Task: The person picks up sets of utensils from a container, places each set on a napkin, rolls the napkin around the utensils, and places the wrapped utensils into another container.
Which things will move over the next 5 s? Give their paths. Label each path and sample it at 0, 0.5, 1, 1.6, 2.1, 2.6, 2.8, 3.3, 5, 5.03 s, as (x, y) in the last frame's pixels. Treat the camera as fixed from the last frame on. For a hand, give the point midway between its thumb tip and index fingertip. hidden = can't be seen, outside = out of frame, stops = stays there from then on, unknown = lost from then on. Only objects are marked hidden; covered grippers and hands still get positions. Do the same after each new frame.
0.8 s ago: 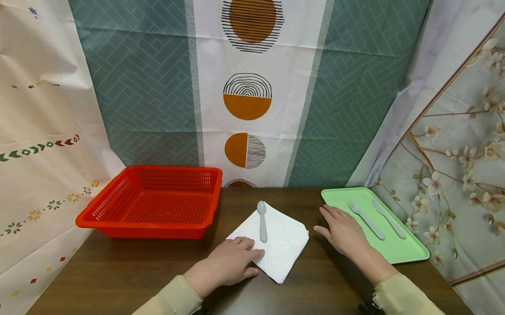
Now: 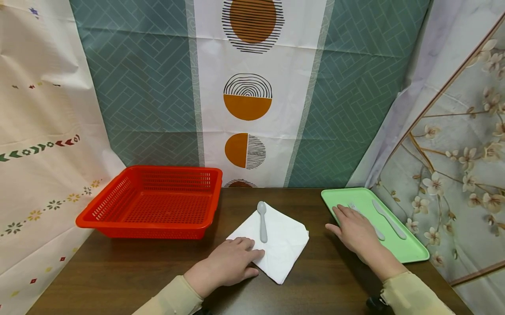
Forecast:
right hand: (328, 218) (334, 218) (339, 218) (344, 218) (349, 219) (351, 221) (352, 221) (352, 222) (364, 228) (365, 229)

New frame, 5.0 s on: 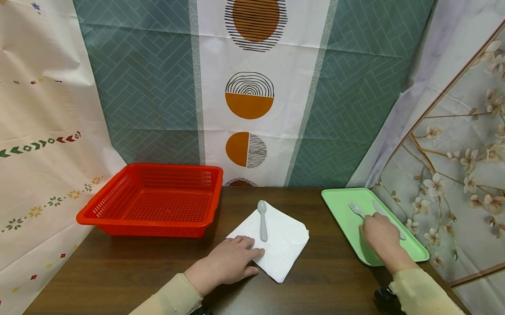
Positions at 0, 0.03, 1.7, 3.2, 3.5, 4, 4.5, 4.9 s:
gray plastic fork: (366, 220) (366, 220) (365, 223) (358, 216) (354, 214) (346, 213) (337, 211) (331, 210)
right hand: (364, 228) (365, 229) (374, 232) (363, 221) (357, 221) (349, 220) (341, 219) (336, 219)

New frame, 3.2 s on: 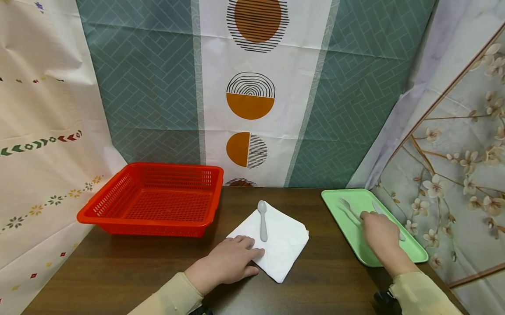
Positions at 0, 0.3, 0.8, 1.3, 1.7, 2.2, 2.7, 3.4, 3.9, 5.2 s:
gray plastic fork: (357, 217) (354, 215) (346, 214) (337, 211) (331, 210) (324, 211) (318, 211) (305, 210) (298, 210) (278, 215)
right hand: (362, 222) (356, 222) (348, 221) (341, 220) (336, 219) (330, 221) (322, 221) (309, 221) (300, 219) (280, 220)

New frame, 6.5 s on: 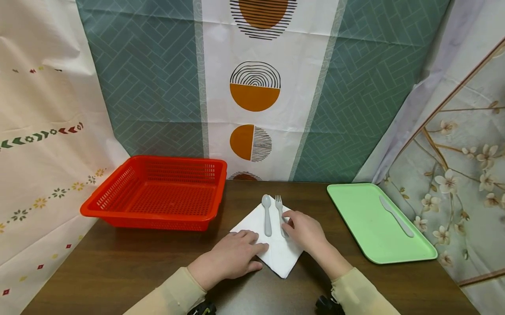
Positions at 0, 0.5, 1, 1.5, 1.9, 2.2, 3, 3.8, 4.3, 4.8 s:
right hand: (281, 223) (281, 233) (279, 231) (278, 232) (276, 232) (276, 232) (275, 232) (278, 229) (283, 225) (292, 221)

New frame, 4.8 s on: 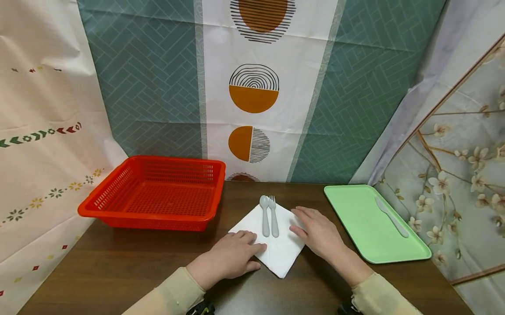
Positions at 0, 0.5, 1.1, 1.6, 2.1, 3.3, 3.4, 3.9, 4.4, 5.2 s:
right hand: (290, 221) (299, 219) (307, 217) (312, 216) (319, 216) (333, 217) (334, 217) (338, 217) (343, 216) (355, 217)

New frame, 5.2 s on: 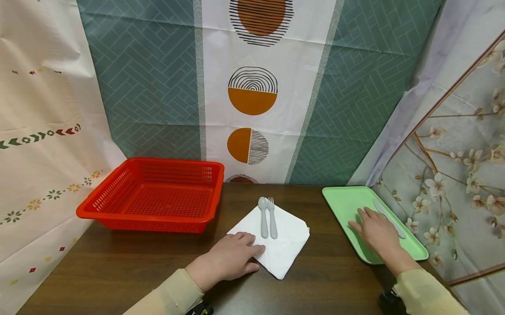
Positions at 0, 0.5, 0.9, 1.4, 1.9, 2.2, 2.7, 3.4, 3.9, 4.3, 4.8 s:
right hand: (353, 218) (361, 218) (366, 217) (369, 218) (371, 221) (373, 222) (379, 222) (386, 225) (392, 227) stops

